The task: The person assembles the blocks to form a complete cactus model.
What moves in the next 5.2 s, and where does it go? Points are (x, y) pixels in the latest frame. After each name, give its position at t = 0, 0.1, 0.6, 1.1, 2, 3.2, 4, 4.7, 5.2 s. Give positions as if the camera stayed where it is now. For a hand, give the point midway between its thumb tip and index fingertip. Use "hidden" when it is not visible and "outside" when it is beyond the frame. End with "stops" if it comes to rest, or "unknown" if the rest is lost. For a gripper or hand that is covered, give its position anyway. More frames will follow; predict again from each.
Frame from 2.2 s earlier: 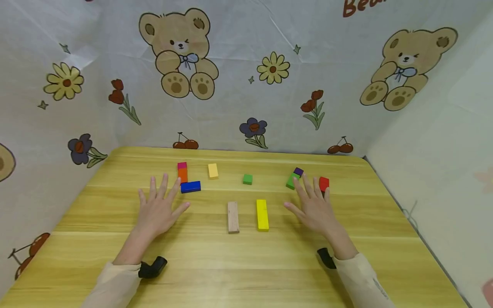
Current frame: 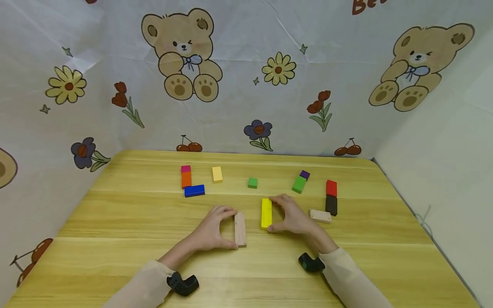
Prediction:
long natural wood block: (240, 229) (241, 231) (249, 244) (254, 257) (250, 258) stops
long bright yellow block: (267, 213) (265, 211) (260, 205) (253, 214) (251, 220) stops
small green cube: (253, 182) (253, 182) (253, 182) (253, 182) (253, 182) (253, 182) (252, 183) (251, 184) (251, 195)
left hand: (241, 229) (242, 232) (251, 244) (255, 257) (251, 259) (254, 248) stops
right hand: (271, 214) (269, 212) (265, 206) (258, 214) (256, 218) (262, 188) (257, 183) (256, 184) (256, 194)

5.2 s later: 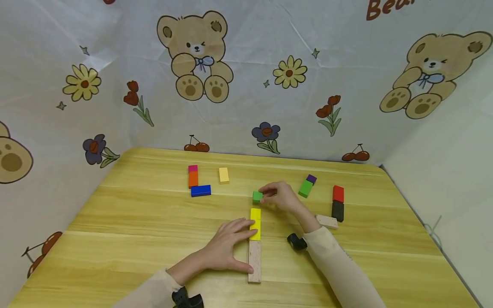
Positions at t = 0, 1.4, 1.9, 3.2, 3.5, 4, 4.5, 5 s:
short natural wood block: (327, 222) (327, 222) (327, 222) (327, 222) (327, 221) (325, 221) (320, 216) (285, 214)
right hand: (263, 196) (262, 204) (262, 201) (338, 218) (339, 222) (337, 224) (330, 220) (296, 217)

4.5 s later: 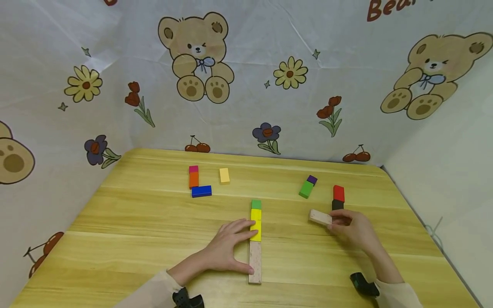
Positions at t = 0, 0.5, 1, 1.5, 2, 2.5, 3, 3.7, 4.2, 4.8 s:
short natural wood block: (320, 217) (285, 215) (276, 218) (273, 219) stops
right hand: (331, 221) (297, 218) (286, 221) (283, 222) (282, 222) (281, 222) (293, 214) (346, 201) (347, 208) (345, 210)

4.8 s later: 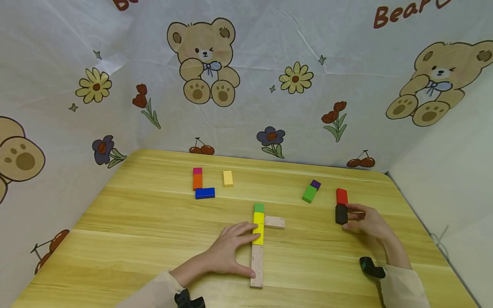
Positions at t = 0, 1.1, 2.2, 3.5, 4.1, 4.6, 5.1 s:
dark brown block: (341, 214) (334, 207) (296, 211) (290, 207) (284, 206) stops
right hand: (349, 215) (342, 209) (303, 213) (296, 210) (291, 208) stops

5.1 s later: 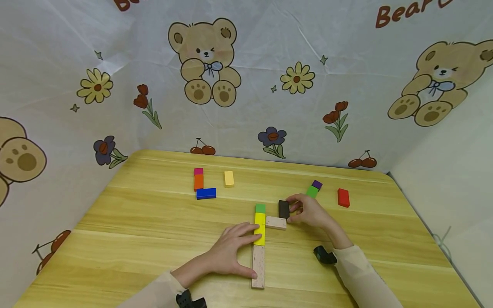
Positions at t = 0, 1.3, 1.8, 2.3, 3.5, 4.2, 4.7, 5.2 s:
red block: (344, 198) (344, 198) (343, 197) (343, 197) (316, 182) (292, 184) (285, 189) (284, 191)
right hand: (290, 211) (349, 194) (350, 198) (351, 198) (323, 183) (298, 186) (292, 190) (290, 193)

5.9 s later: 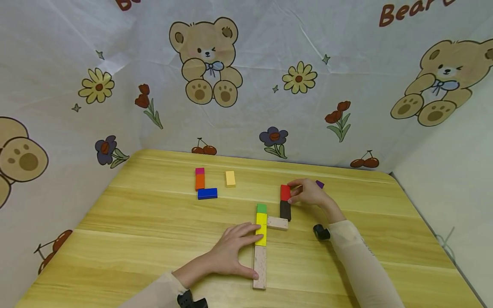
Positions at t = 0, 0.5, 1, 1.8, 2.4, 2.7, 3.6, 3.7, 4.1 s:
short pale yellow block: (230, 179) (230, 179) (230, 179) (230, 179) (230, 179) (230, 179) (231, 178) (231, 178) (241, 175)
right hand: (291, 194) (293, 190) (301, 189) (288, 211) unknown

